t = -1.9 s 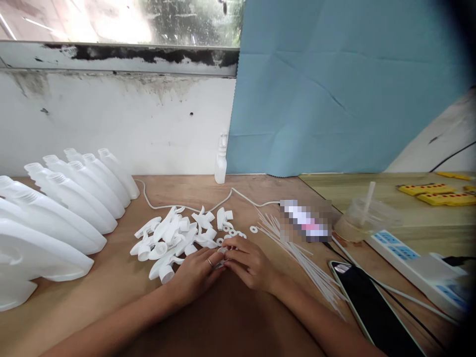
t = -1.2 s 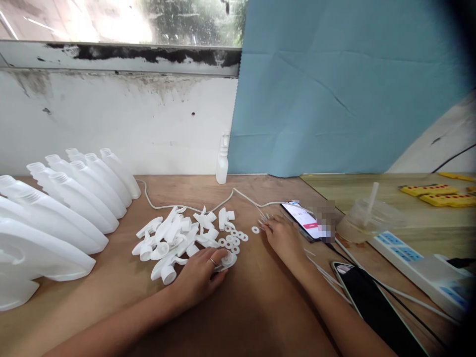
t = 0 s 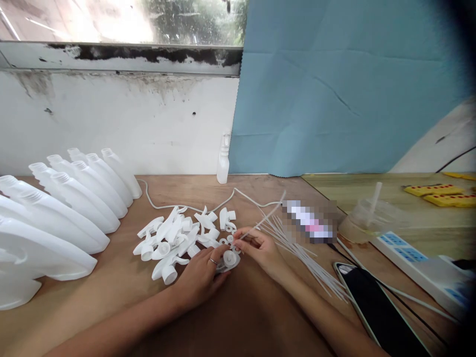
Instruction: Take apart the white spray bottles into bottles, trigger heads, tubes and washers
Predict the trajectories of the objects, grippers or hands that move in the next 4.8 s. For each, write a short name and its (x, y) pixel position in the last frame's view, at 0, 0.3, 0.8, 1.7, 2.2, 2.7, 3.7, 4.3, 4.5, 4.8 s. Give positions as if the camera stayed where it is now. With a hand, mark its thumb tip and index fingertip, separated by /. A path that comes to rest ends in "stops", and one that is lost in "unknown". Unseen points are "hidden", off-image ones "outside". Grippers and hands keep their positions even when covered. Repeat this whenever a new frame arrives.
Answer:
white trigger head: (229, 260) (229, 261) (228, 263) (230, 269) (247, 242) (275, 218) (253, 225) (241, 242) stops
thin white dip tube: (263, 219) (268, 216) (260, 247) (195, 198) (224, 196) (240, 220) (226, 231) hidden hidden hidden
white plastic bottle: (46, 252) (46, 252) (46, 252) (46, 252) (87, 241) (115, 233) (151, 239) (170, 253) stops
left hand: (227, 271)/(231, 248) (228, 272)/(232, 249) (228, 271)/(233, 251) (224, 276)/(225, 238) unknown
right hand: (237, 241)/(234, 238) (232, 249)/(233, 255) (230, 254)/(234, 264) (239, 266)/(226, 259) (248, 251)/(251, 230) (275, 226)/(270, 220) (249, 233)/(246, 229) (233, 251)/(234, 239) stops

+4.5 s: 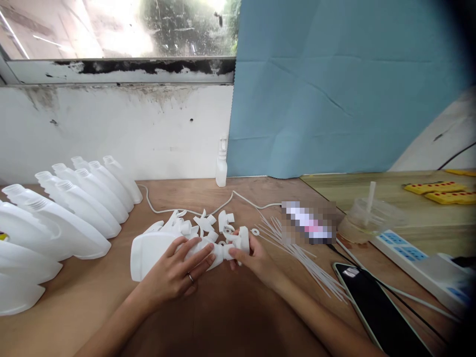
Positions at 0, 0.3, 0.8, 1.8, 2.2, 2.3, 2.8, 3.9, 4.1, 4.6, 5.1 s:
white trigger head: (239, 243) (241, 243) (242, 246) (252, 235) (251, 237) (251, 237) (249, 236) (252, 238) (255, 238) (256, 241) (265, 242)
white plastic bottle: (170, 256) (171, 256) (172, 257) (192, 246) (193, 247) (193, 248) (192, 248) (195, 249) (196, 250) (197, 250) (203, 255)
left hand: (197, 273)/(213, 258) (197, 273)/(214, 258) (198, 276)/(216, 260) (195, 262)/(195, 227) (193, 260)/(194, 230) (193, 260)/(195, 230) (193, 260)/(194, 230) (195, 264)/(196, 232) (197, 264)/(196, 232) (196, 264)/(197, 235) (200, 273)/(196, 233)
right hand: (230, 250)/(232, 240) (230, 252)/(232, 239) (231, 247)/(236, 242) (238, 241)/(242, 234) (240, 238)/(240, 237) (242, 236)/(241, 235) (240, 244)/(243, 230) (241, 239)/(248, 233) (242, 237)/(248, 233) (247, 233)/(247, 234) (238, 263)/(240, 226)

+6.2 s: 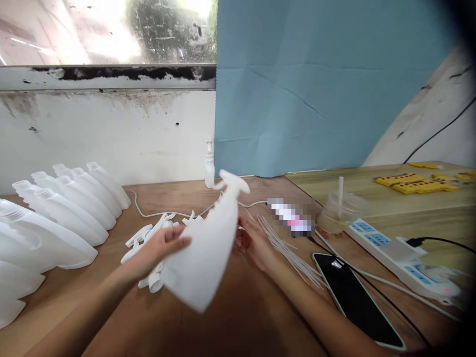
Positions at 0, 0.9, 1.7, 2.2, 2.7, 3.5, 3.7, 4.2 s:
white trigger head: (233, 183) (201, 147) stops
white plastic bottle: (203, 253) (202, 171) stops
white trigger head: hidden (198, 244) (199, 243) (214, 258) (210, 258) (210, 258) (211, 258) (217, 259)
small white washer: hidden hidden (228, 233) (227, 232) (212, 256) hidden hidden hidden
left hand: (194, 239)/(199, 234) (204, 174)/(199, 172) (200, 241)/(203, 233) (210, 262)/(209, 259) (211, 267)/(210, 250) (212, 266)/(211, 267) stops

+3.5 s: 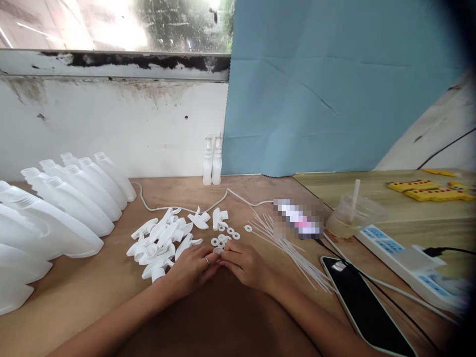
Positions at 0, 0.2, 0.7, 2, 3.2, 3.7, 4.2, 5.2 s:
white trigger head: (216, 255) (217, 255) (223, 257) (221, 258) (219, 255) (214, 267) (255, 233) (265, 216)
thin white dip tube: hidden hidden hidden (257, 216) (225, 247) (193, 197) (224, 204) (229, 220)
white plastic bottle: (53, 222) (53, 222) (53, 222) (53, 222) (53, 222) (53, 222) (53, 222) (130, 236)
left hand: (219, 264)/(217, 264) (219, 264)/(220, 262) (217, 263)/(218, 261) (218, 264)/(221, 250) (219, 263)/(222, 247) (220, 258)/(214, 250) (91, 214)/(20, 214) (151, 239)/(153, 218)
right hand: (223, 260)/(223, 268) (223, 259)/(223, 267) (255, 221)/(253, 211) (246, 223)/(238, 226) (219, 248)/(221, 255) (228, 263)/(212, 253) (243, 236)/(244, 223) (268, 218)/(264, 210)

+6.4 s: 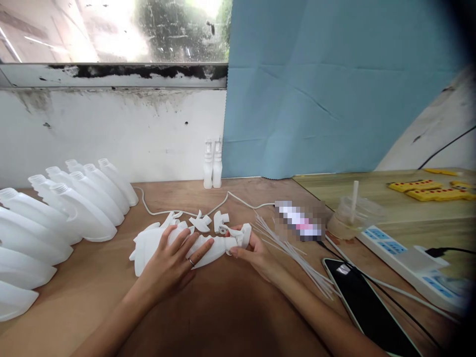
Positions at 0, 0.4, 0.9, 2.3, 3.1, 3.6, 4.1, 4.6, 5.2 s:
white trigger head: (239, 238) (239, 240) (237, 240) (253, 229) (261, 230) (261, 217) (168, 136) (199, 147) (198, 147)
white plastic bottle: (177, 250) (177, 252) (177, 254) (195, 243) (205, 254) (259, 304) (185, 176) (199, 171) (199, 173)
left hand: (199, 266)/(212, 239) (196, 267)/(211, 243) (195, 264)/(211, 245) (194, 259)/(195, 226) (200, 276)/(195, 230) (242, 307)/(258, 305) (189, 188)/(181, 183) (201, 175)/(196, 174) (200, 197)/(199, 194)
right hand: (232, 248)/(232, 233) (227, 246)/(232, 237) (227, 245)/(232, 237) (246, 231)/(245, 220) (245, 238)/(241, 225) (276, 224)/(240, 218) (234, 250)/(227, 245) (232, 254)/(230, 248) (235, 251)/(235, 251)

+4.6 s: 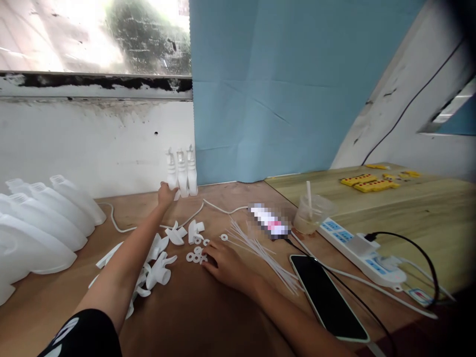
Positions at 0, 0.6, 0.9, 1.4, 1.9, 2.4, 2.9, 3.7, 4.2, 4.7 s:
white trigger head: (160, 270) (160, 270) (164, 271) (192, 277) (190, 278) (186, 283) (189, 284) (188, 282) stops
small white washer: hidden hidden hidden hidden (201, 250) (183, 279) (188, 281) (186, 278) (186, 277) hidden
left hand: (175, 185)/(170, 184) (170, 209)/(169, 205) (162, 279)/(171, 270) (185, 291)/(192, 272) (185, 291)/(192, 275) (184, 291)/(190, 267) (184, 294)/(194, 278) (183, 293)/(189, 282) stops
right hand: (204, 264)/(202, 258) (206, 262)/(207, 261) (205, 263)/(207, 263) (207, 261)/(205, 260) (207, 253)/(205, 255) (195, 288)/(185, 288) (188, 292)/(185, 283) (190, 287)/(183, 281) (190, 286)/(185, 283) (190, 286)/(180, 279)

